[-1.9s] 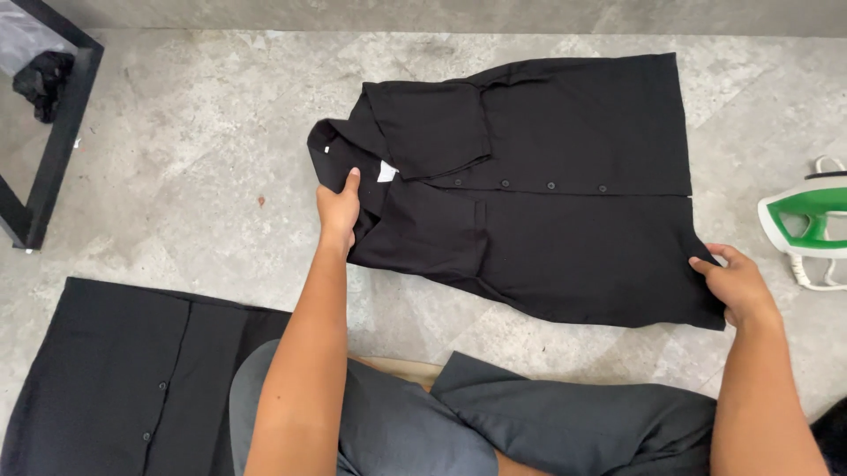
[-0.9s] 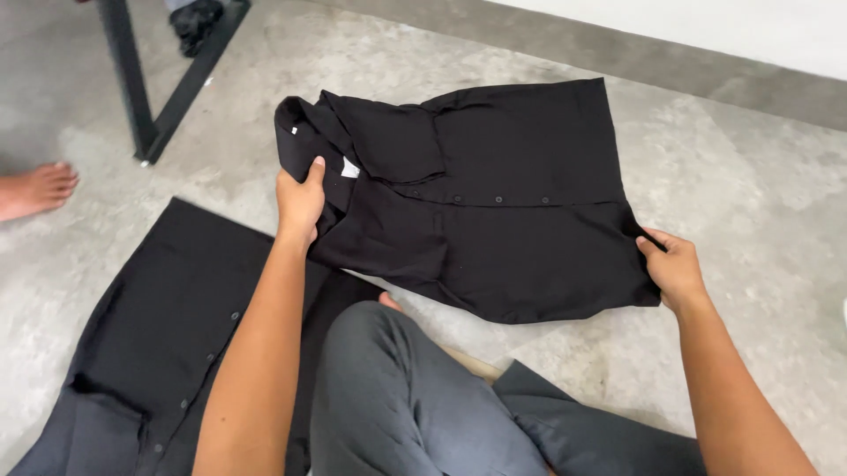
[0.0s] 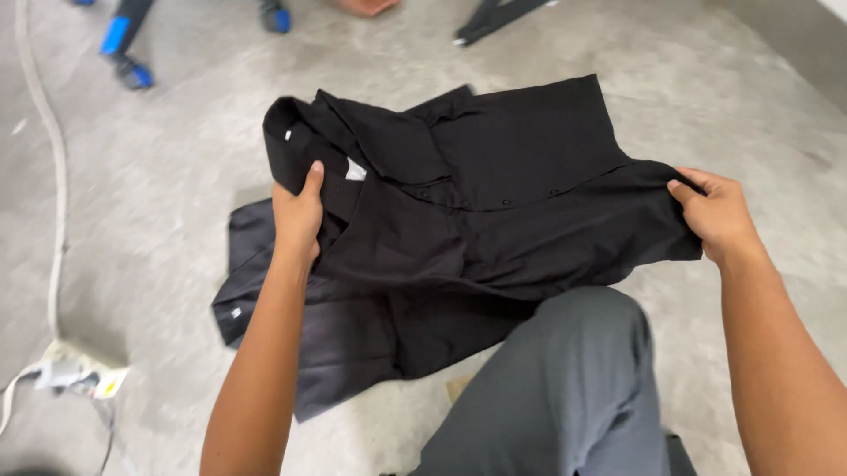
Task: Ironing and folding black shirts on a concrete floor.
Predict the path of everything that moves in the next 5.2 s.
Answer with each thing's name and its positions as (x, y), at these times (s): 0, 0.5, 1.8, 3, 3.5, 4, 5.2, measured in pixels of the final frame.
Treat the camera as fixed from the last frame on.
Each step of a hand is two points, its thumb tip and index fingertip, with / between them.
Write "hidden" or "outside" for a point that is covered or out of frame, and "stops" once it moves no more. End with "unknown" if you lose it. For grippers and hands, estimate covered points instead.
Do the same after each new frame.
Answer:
black button-up shirt: (483, 198) (400, 244) (411, 230) (412, 248) (403, 259) (399, 238) (406, 237)
left hand: (316, 169)/(311, 166) (225, 321)/(232, 323) (267, 327)/(276, 325) (330, 266)/(318, 255) (433, 126)/(425, 111) (426, 81)/(428, 80) (469, 243)/(463, 226)
right hand: (677, 187)/(670, 174) (525, 195)/(521, 189) (567, 185)/(569, 178) (557, 214)/(571, 215) (557, 222)/(565, 231) (566, 227)/(579, 238) (523, 184)/(525, 164)

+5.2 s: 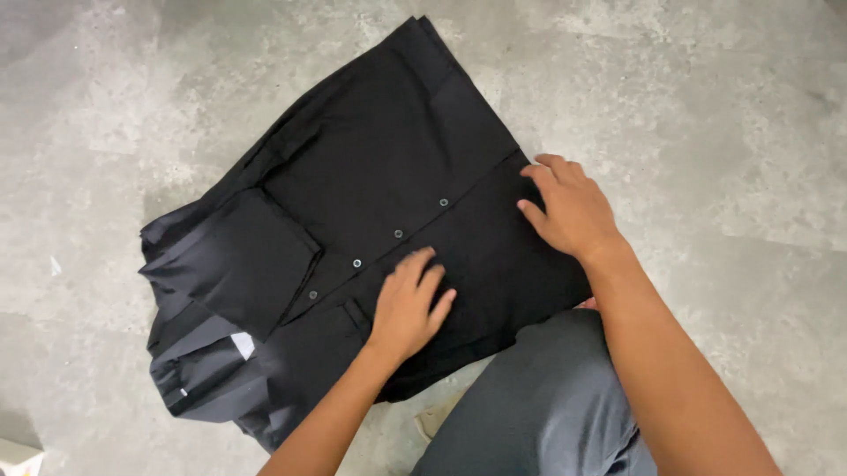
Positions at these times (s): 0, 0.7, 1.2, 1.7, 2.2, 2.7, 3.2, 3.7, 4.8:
left hand: (452, 295)/(443, 270) (419, 279)/(389, 239) (455, 277)/(434, 249) outside outside outside outside outside outside
right hand: (525, 208)/(527, 175) (480, 243)/(476, 206) (640, 299)/(659, 248) outside outside outside outside outside outside

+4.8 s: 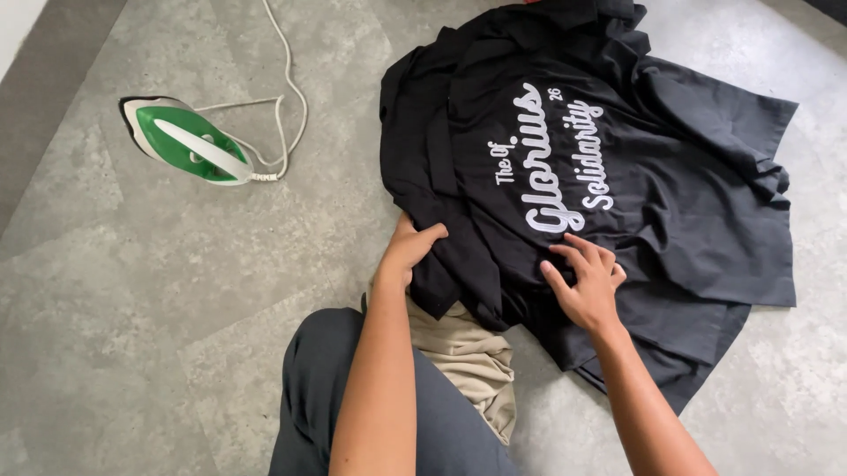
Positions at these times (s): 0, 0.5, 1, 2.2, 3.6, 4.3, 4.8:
black shirt with white lettering: (609, 172) (610, 177) (624, 178) (599, 208) (584, 216) (579, 182) (587, 199)
left hand: (450, 231)/(417, 207) (442, 239)/(402, 224) (483, 218)/(466, 213) (460, 214)/(425, 183) (442, 222)/(404, 193) (441, 195)/(430, 197) (453, 209)/(445, 209)
right hand: (541, 265)/(549, 250) (491, 216)/(489, 208) (542, 196)/(534, 195) (565, 307)/(573, 299) (609, 355)/(596, 356) (731, 268)/(697, 278) (726, 292)/(721, 300)

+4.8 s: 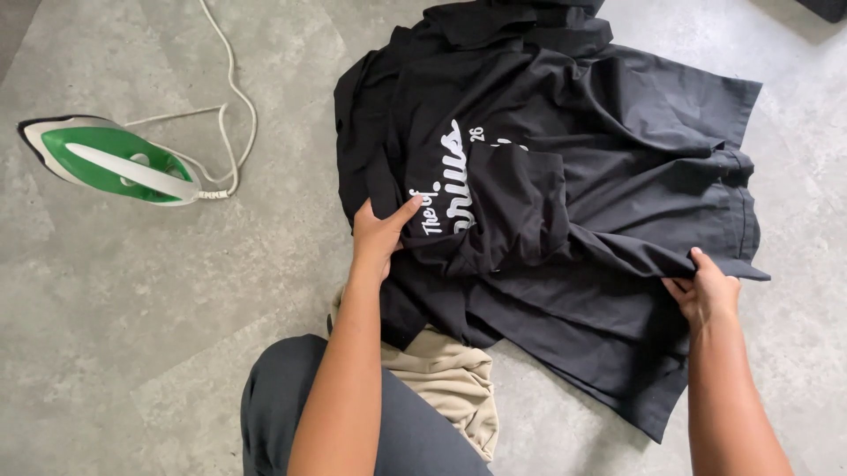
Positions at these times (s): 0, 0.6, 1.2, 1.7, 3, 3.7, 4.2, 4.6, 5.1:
black shirt with white lettering: (556, 172) (565, 161) (476, 195) (468, 207) (439, 242) (445, 230) (444, 221) (375, 232) (271, 307)
left hand: (415, 200)/(407, 199) (399, 199)/(399, 197) (274, 260)/(276, 251) (259, 231)/(278, 222) (248, 217)/(295, 203) (297, 222)/(271, 228) (302, 227)/(273, 232) (219, 246)/(187, 258) (100, 391)/(90, 402)
right hand: (700, 251)/(695, 259) (714, 239)/(715, 237) (656, 206)/(649, 206) (651, 223)/(739, 211) (351, 283)/(320, 252) (594, 245)/(631, 241) (592, 245)/(635, 244) (574, 228)/(575, 231) (474, 210)/(474, 219)

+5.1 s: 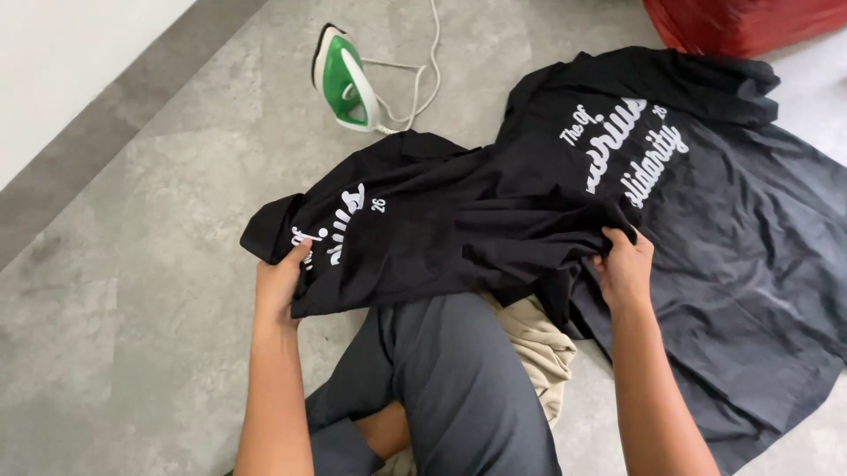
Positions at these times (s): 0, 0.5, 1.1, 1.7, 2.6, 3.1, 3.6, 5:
black shirt with white lettering: (430, 231) (267, 300) (145, 389) (127, 403) (170, 401) (161, 374) (164, 368) (181, 358)
left hand: (313, 235)/(291, 245) (139, 367)/(127, 380) outside outside/(112, 475) (179, 473)/outside (186, 301)/(185, 301) (181, 230)/(188, 234) (43, 407)/(31, 403)
right hand: (610, 224)/(609, 229) (419, 222)/(407, 217) (296, 296)/(295, 283) (269, 305)/(289, 296) (295, 296)/(335, 282) (287, 297)/(314, 273) (284, 288)/(304, 276) (303, 264)/(318, 238)

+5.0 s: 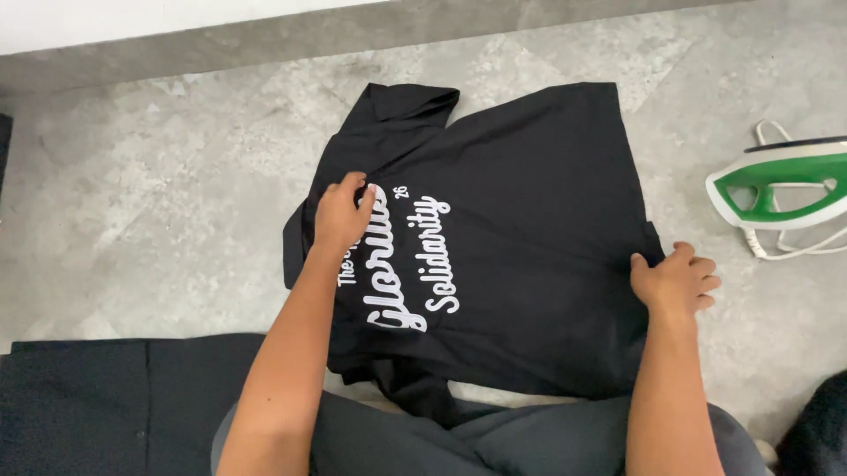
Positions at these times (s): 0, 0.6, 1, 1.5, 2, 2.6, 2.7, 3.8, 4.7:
black shirt with white lettering: (476, 245) (486, 252) (478, 245) (481, 230) (481, 231) (485, 228) (481, 228) (480, 204) (494, 264)
left hand: (371, 191)/(363, 179) (365, 126)/(345, 149) (333, 118)/(336, 123) (397, 218)/(381, 187) (399, 232)/(378, 196) (409, 256)/(386, 205) (408, 258)/(386, 206) (357, 244)/(354, 222) (372, 380)/(385, 353)
right hand: (640, 261)/(678, 250) (530, 256)/(539, 226) (529, 260)/(537, 231) (606, 237)/(639, 227) (639, 236)/(652, 238) (537, 242)/(561, 207) (528, 245)/(550, 212) (498, 252)/(512, 217) (429, 452)/(431, 449)

